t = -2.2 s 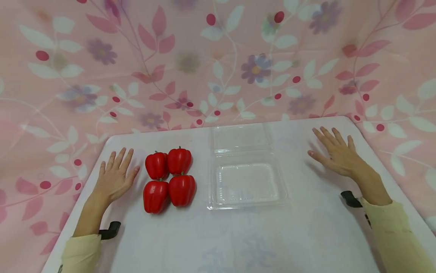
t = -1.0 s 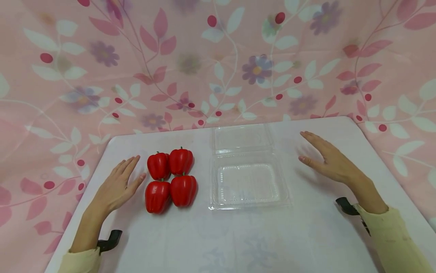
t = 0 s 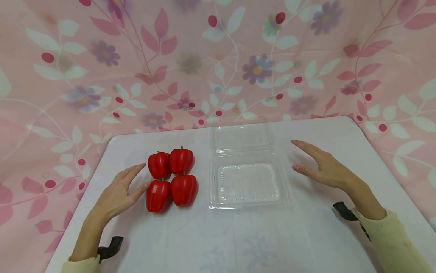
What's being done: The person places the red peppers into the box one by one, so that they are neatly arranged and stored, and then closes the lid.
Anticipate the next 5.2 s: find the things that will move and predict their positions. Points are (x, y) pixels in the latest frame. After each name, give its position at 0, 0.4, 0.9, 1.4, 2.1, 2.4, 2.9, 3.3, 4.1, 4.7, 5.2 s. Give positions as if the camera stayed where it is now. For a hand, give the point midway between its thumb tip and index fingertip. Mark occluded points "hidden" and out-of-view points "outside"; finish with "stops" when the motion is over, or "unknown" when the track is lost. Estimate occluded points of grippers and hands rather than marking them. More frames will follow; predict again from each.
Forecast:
left hand: (144, 176) (147, 178) (150, 181) (152, 182) (155, 187) (154, 188) (152, 189) (151, 190) (147, 192) (146, 192) (146, 196)
right hand: (293, 156) (291, 159) (286, 165) (283, 169) (280, 174) stops

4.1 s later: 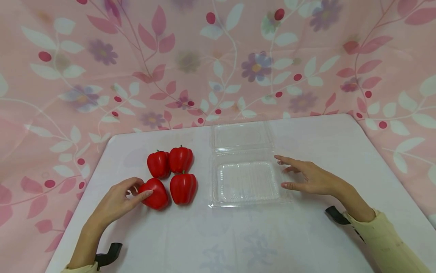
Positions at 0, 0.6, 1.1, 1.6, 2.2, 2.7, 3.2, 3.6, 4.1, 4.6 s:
red bell pepper: (154, 194) (153, 193) (152, 194) (152, 194) (147, 192) (154, 186) (172, 184) (190, 182) (211, 180) (225, 180)
left hand: (146, 191) (146, 191) (145, 196) (146, 195) (139, 193) (146, 188) (164, 186) (184, 184) (204, 183) (219, 182)

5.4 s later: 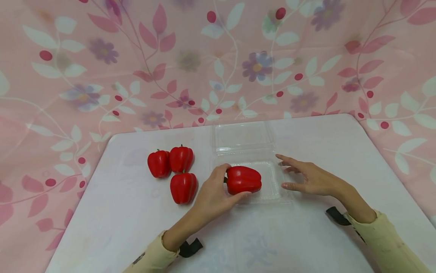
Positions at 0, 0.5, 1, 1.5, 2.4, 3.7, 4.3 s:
red bell pepper: (243, 180) (252, 182) (259, 184) (262, 184) (267, 185) stops
left hand: (239, 182) (249, 184) (256, 186) (259, 186) (264, 187) (248, 179) (236, 180)

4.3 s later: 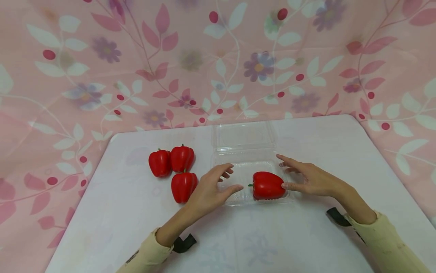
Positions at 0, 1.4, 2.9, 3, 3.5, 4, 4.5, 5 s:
left hand: (237, 179) (196, 180) (180, 182) (180, 182) (177, 183) (178, 185) (179, 186) (182, 187)

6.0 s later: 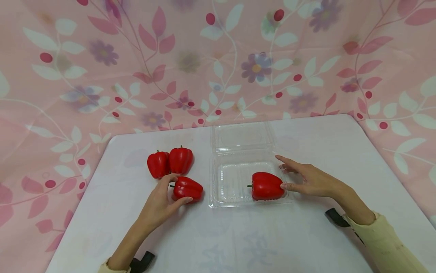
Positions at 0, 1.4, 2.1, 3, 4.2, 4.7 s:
red bell pepper: (188, 189) (186, 187) (192, 185) (207, 182) (228, 182) (230, 185)
left hand: (183, 190) (181, 190) (186, 187) (200, 184) (223, 183) (226, 187)

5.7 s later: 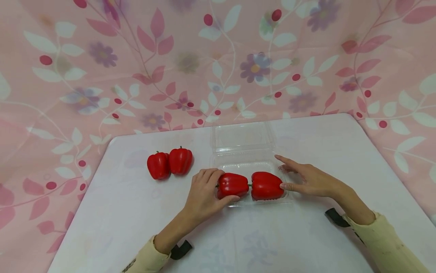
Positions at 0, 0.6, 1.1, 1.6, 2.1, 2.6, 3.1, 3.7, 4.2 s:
left hand: (230, 187) (231, 189) (230, 189) (225, 187) (211, 185) (197, 180) (180, 176) (166, 171) (159, 168)

